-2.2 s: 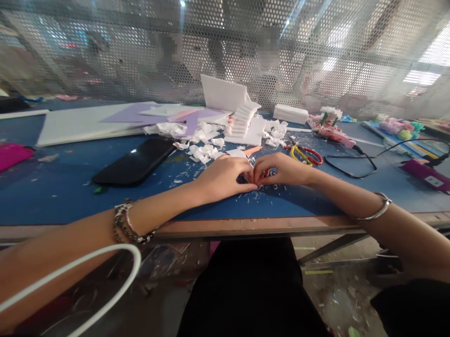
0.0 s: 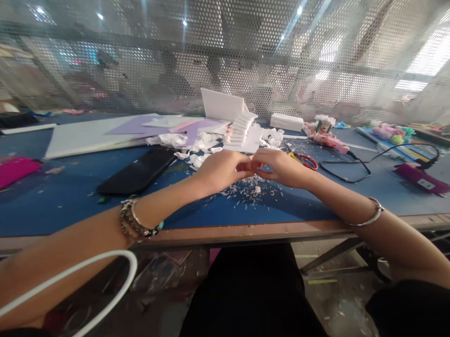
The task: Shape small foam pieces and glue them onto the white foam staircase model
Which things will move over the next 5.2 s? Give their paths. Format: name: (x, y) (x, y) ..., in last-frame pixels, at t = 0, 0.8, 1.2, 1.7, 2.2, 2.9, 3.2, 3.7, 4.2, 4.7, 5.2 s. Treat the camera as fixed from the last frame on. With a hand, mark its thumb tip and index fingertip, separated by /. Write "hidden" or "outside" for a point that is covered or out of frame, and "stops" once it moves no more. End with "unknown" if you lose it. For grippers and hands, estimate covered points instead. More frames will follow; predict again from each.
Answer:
small thin white foam strip: (247, 163) (257, 162) (262, 164) (263, 163) (266, 165) (265, 164) (265, 169) stops
left hand: (252, 174)/(249, 175) (263, 154)/(256, 160) (262, 152)/(261, 153) (261, 154)/(258, 158) (261, 154)/(259, 158) (261, 156)/(258, 161) (262, 157)/(260, 160) (262, 157)/(259, 163) (263, 160)/(258, 166) (262, 157)/(260, 163) (264, 160)/(261, 165)
right hand: (255, 172)/(254, 171) (264, 155)/(261, 150) (267, 153)/(262, 151) (267, 154)/(260, 152) (266, 154)/(260, 153) (265, 156)/(260, 156) (263, 158)/(257, 156) (264, 159)/(258, 158) (264, 159)/(263, 159) stops

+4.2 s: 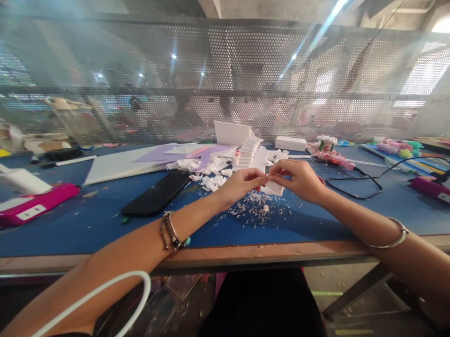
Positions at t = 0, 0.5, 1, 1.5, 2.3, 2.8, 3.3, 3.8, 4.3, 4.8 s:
left hand: (270, 179)/(265, 185) (269, 176)/(267, 182) (270, 179)/(268, 184) (272, 181)/(270, 181) (269, 178)/(270, 178) (269, 173)/(268, 166) (269, 175)/(269, 170) (271, 178)/(273, 175) (272, 177)/(273, 175) (269, 174)/(268, 178)
right hand: (271, 178)/(270, 178) (272, 178)/(269, 178) (272, 178)/(272, 179) (270, 177)/(274, 177) (270, 173)/(273, 173) (270, 173)/(271, 175) (270, 173)/(273, 174) (270, 174)/(278, 173) (273, 177)/(272, 166) (274, 175)/(268, 176)

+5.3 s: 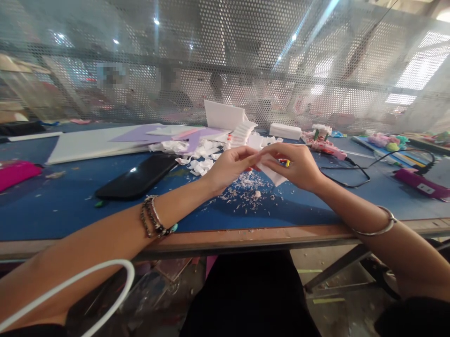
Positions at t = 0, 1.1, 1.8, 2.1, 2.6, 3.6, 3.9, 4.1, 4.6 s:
small thin white foam strip: (273, 171) (274, 169) (280, 173) (273, 169) (283, 175) (278, 170) (273, 167) stops
right hand: (265, 162)/(259, 158) (267, 161)/(261, 161) (266, 162)/(265, 161) (268, 162)/(261, 161) (269, 159)/(265, 161) (270, 155)/(270, 156) stops

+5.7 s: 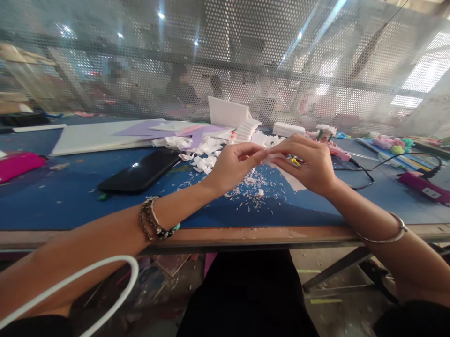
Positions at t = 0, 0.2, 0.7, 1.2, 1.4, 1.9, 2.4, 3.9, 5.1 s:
left hand: (269, 154)/(270, 157) (270, 156)/(271, 158) (272, 162)/(273, 167) (270, 161)/(272, 168) (271, 161)/(272, 169) (272, 166)/(273, 173) (272, 163)/(275, 166) (270, 160)/(267, 159) (268, 156)/(269, 157)
right hand: (275, 160)/(268, 156) (276, 158)/(269, 155) (274, 162)/(273, 162) (278, 165)/(271, 164) (278, 163)/(272, 163) (275, 165)/(273, 163) (275, 158)/(277, 160) (274, 155)/(274, 156) (275, 160)/(279, 163)

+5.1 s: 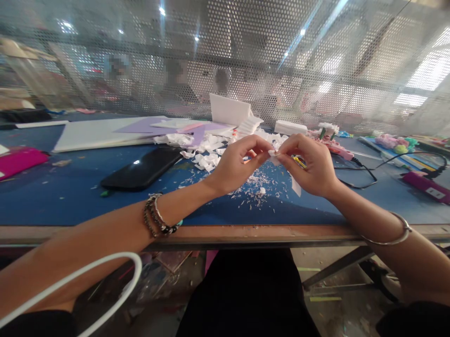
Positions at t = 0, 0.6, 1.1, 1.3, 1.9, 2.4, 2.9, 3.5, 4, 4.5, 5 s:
small thin white foam strip: (291, 175) (288, 170) (289, 175) (290, 175) (286, 176) (287, 174) (288, 173) (284, 171) (282, 172) (276, 161) (275, 161)
right hand: (279, 158)/(282, 161) (278, 155)/(282, 157) (273, 164)/(277, 162) (273, 162)/(272, 159) (273, 158)/(275, 160) (276, 154)/(278, 156) (275, 156)/(277, 157) (277, 155)/(283, 157) (275, 157)/(280, 155) (278, 163)/(269, 162) (278, 160)/(276, 162)

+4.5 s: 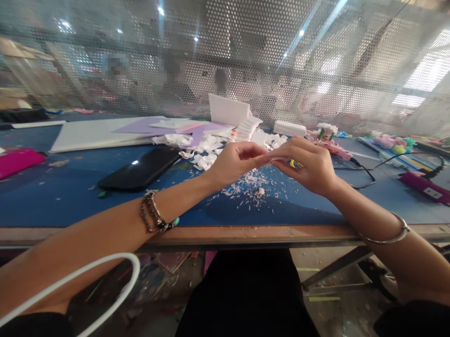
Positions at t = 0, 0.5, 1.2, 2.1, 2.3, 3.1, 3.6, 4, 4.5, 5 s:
small thin white foam strip: (274, 161) (273, 161) (274, 158) (278, 162) (278, 162) (276, 162) (278, 164) (278, 165) (281, 167) (283, 172)
right hand: (277, 163)/(267, 162) (276, 160)/(274, 162) (274, 157)/(279, 156) (274, 155)/(280, 156) (273, 156)/(281, 157) (275, 159)/(276, 151) (273, 159)/(272, 148) (277, 160)/(268, 157) (275, 161)/(275, 161) (271, 164)/(281, 161)

